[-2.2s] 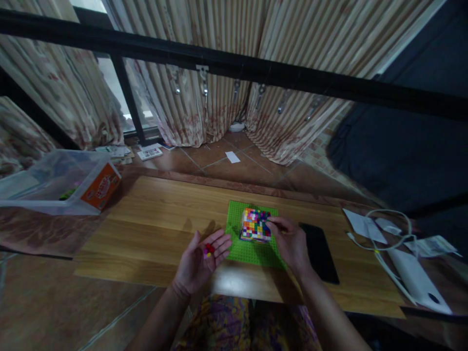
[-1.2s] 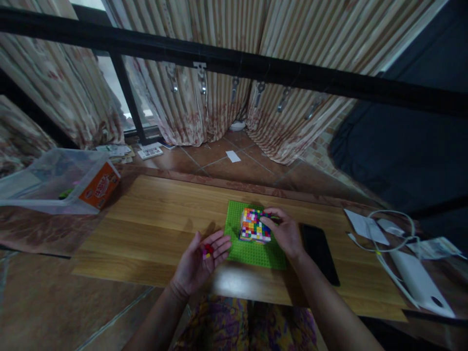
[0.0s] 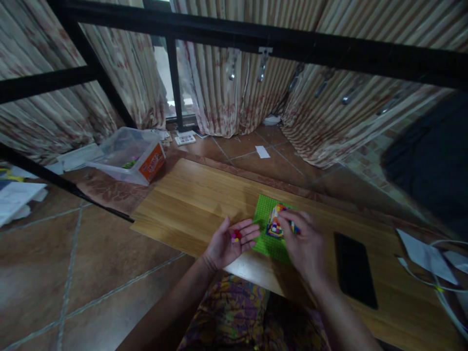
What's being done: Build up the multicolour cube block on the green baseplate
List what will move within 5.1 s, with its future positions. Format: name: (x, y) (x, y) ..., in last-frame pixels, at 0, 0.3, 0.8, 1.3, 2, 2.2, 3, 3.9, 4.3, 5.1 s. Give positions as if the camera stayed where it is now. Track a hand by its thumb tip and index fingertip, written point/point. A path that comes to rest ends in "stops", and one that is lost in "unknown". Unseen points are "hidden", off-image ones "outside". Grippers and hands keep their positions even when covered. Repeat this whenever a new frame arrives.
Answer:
small yellow brick: (237, 240) (236, 241) (272, 236) hidden hidden hidden hidden hidden hidden hidden
small red brick: (238, 235) (238, 236) (238, 237) (240, 238) (241, 238) (241, 238) (241, 238) (238, 237) (260, 230) (307, 216)
right hand: (283, 221)/(275, 217) (236, 243)/(232, 240) (273, 239)/(268, 235) (303, 219)/(295, 217) (304, 218)/(299, 217) (310, 216)/(307, 215) (298, 213)/(295, 212) (240, 242)/(237, 238) (244, 245)/(239, 247) (310, 220)/(305, 218)

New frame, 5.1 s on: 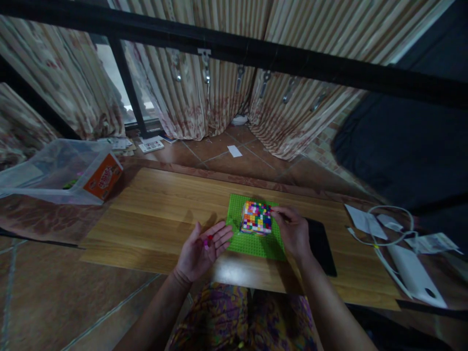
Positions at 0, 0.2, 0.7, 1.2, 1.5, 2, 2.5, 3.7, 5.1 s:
small red brick: (210, 239) (210, 239) (211, 238) (211, 238) (210, 239) (210, 239) hidden (271, 211) (270, 207)
right hand: (275, 212)/(271, 211) (269, 212)/(267, 211) (266, 214)/(269, 206) (267, 207)/(265, 204) (267, 209)/(265, 206) (243, 229)/(235, 225) (212, 241)/(209, 241) (272, 213)/(270, 213) (270, 208)/(271, 206)

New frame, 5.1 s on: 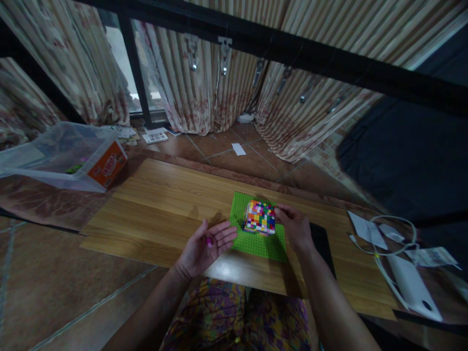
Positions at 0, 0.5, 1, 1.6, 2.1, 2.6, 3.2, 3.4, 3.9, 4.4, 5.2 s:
small magenta brick: (210, 246) (209, 245) (209, 245) (237, 236) (260, 211) (256, 210) (257, 211) (257, 210) hidden hidden hidden
small magenta brick: (209, 240) (208, 240) (208, 240) (206, 240) (208, 239) (208, 240) (208, 239) (208, 240) (208, 239) (207, 243) (264, 211)
right hand: (275, 209)/(275, 207) (274, 208)/(273, 207) (208, 251)/(208, 247) (238, 236)/(234, 235) (263, 211)/(262, 212) (259, 209)/(260, 208) (256, 209)/(261, 208) (256, 210)/(261, 208) (234, 240)/(229, 236) (208, 246)/(204, 244) (267, 212)/(264, 213)

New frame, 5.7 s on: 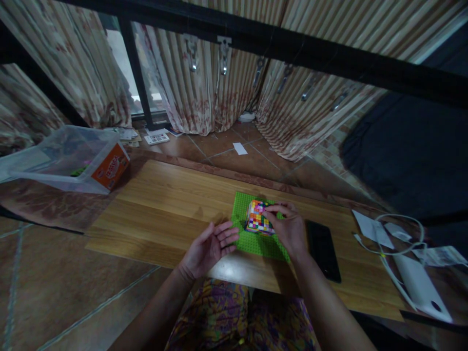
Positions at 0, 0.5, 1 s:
right hand: (265, 209)/(264, 211) (265, 209)/(264, 213) (315, 245)/(333, 238)

